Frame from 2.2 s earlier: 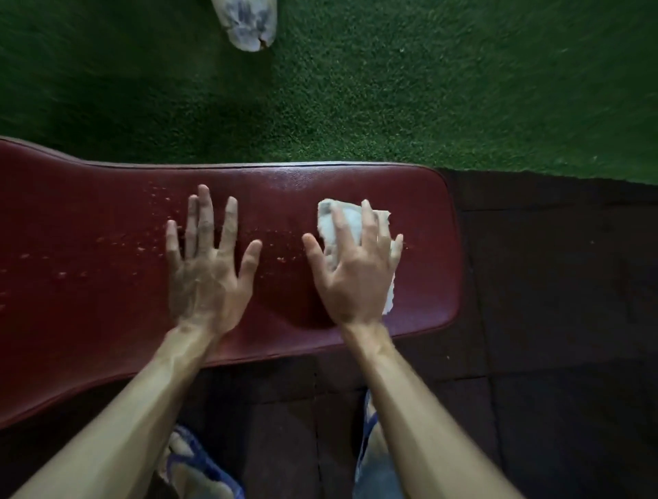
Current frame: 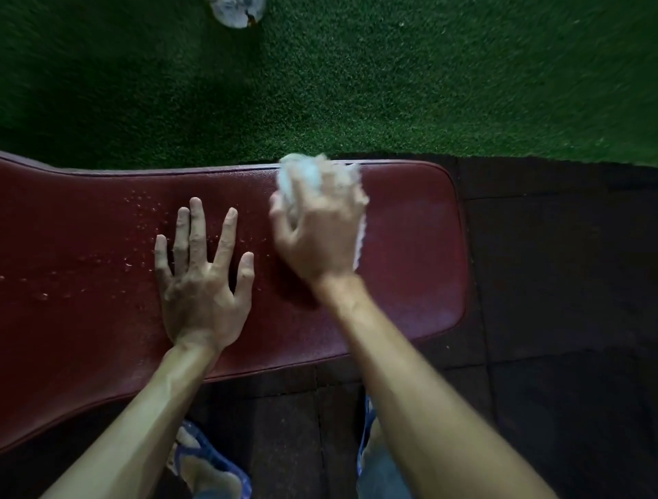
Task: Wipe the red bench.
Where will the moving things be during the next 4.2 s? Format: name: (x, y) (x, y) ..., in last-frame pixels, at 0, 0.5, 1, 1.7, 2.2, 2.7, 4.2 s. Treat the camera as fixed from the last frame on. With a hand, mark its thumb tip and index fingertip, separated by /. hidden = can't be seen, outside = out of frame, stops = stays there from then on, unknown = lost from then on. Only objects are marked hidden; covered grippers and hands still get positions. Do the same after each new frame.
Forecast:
small white towel: hidden hidden (345, 277) (247, 294) (222, 255) (197, 214) (45, 321)

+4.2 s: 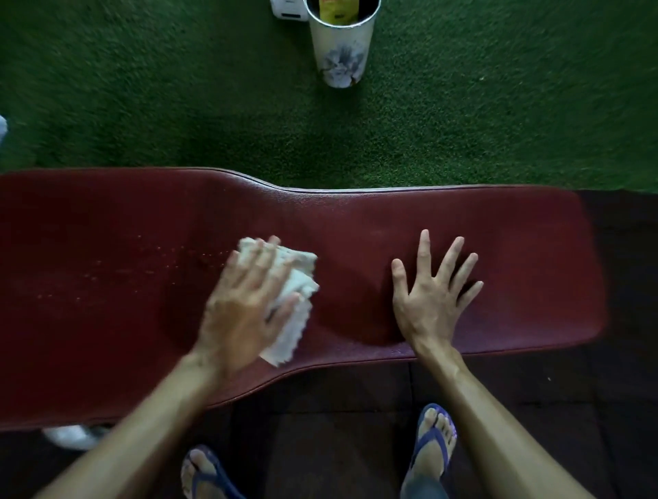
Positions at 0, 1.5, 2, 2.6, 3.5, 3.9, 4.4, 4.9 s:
small white towel: (279, 295) (121, 224) (28, 258) (10, 293) (86, 213) (95, 327) (260, 304) (319, 232)
left hand: (293, 292)/(285, 259) (141, 204)/(130, 179) (42, 239)/(47, 215) (27, 281)/(35, 252) (98, 192)/(103, 174) (113, 305)/(118, 282) (275, 298)/(279, 281) (343, 225)/(333, 207)
right hand: (397, 262)/(427, 234) (229, 259)/(246, 223) (167, 273)/(174, 236) (167, 274)/(174, 236) (169, 272)/(179, 239) (246, 274)/(267, 235) (307, 290)/(322, 251) (413, 283)/(431, 247)

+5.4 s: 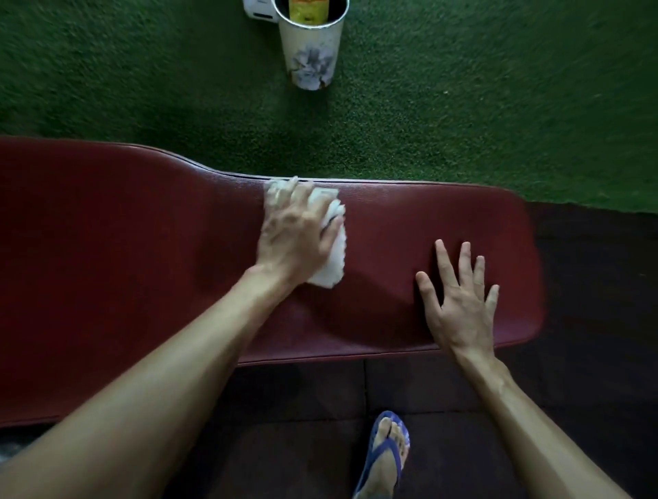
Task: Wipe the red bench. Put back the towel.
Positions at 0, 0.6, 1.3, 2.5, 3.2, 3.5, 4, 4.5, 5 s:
small white towel: (308, 228) (341, 237) (453, 265) (478, 277) (482, 264) (516, 294) outside hidden hidden
left hand: (337, 221)/(328, 206) (368, 229)/(355, 211) (399, 252)/(390, 220) (398, 262)/(385, 224) (398, 258)/(385, 224) (417, 274)/(400, 249) outside unknown
right hand: (419, 274)/(440, 242) (451, 273)/(464, 242) (472, 245)/(471, 227) (422, 270)/(453, 236) (454, 250)/(458, 231) (515, 290)/(510, 277) outside unknown

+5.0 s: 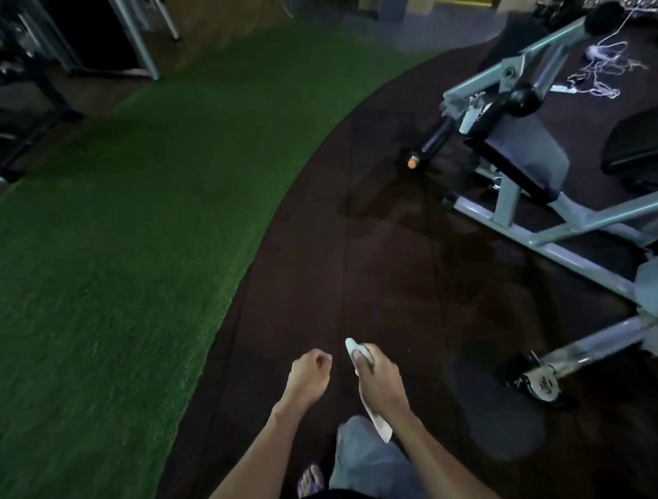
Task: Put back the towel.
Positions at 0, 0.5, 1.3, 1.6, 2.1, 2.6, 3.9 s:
small white towel: (367, 387) (374, 191) (394, 54) (401, 28) outside outside outside
left hand: (328, 358)/(333, 362) (345, 180)/(350, 185) (381, 48)/(383, 52) (387, 24)/(387, 29) outside outside outside
right hand: (357, 353)/(352, 355) (367, 172)/(364, 179) (391, 44)/(388, 49) (395, 19)/(395, 26) outside outside outside

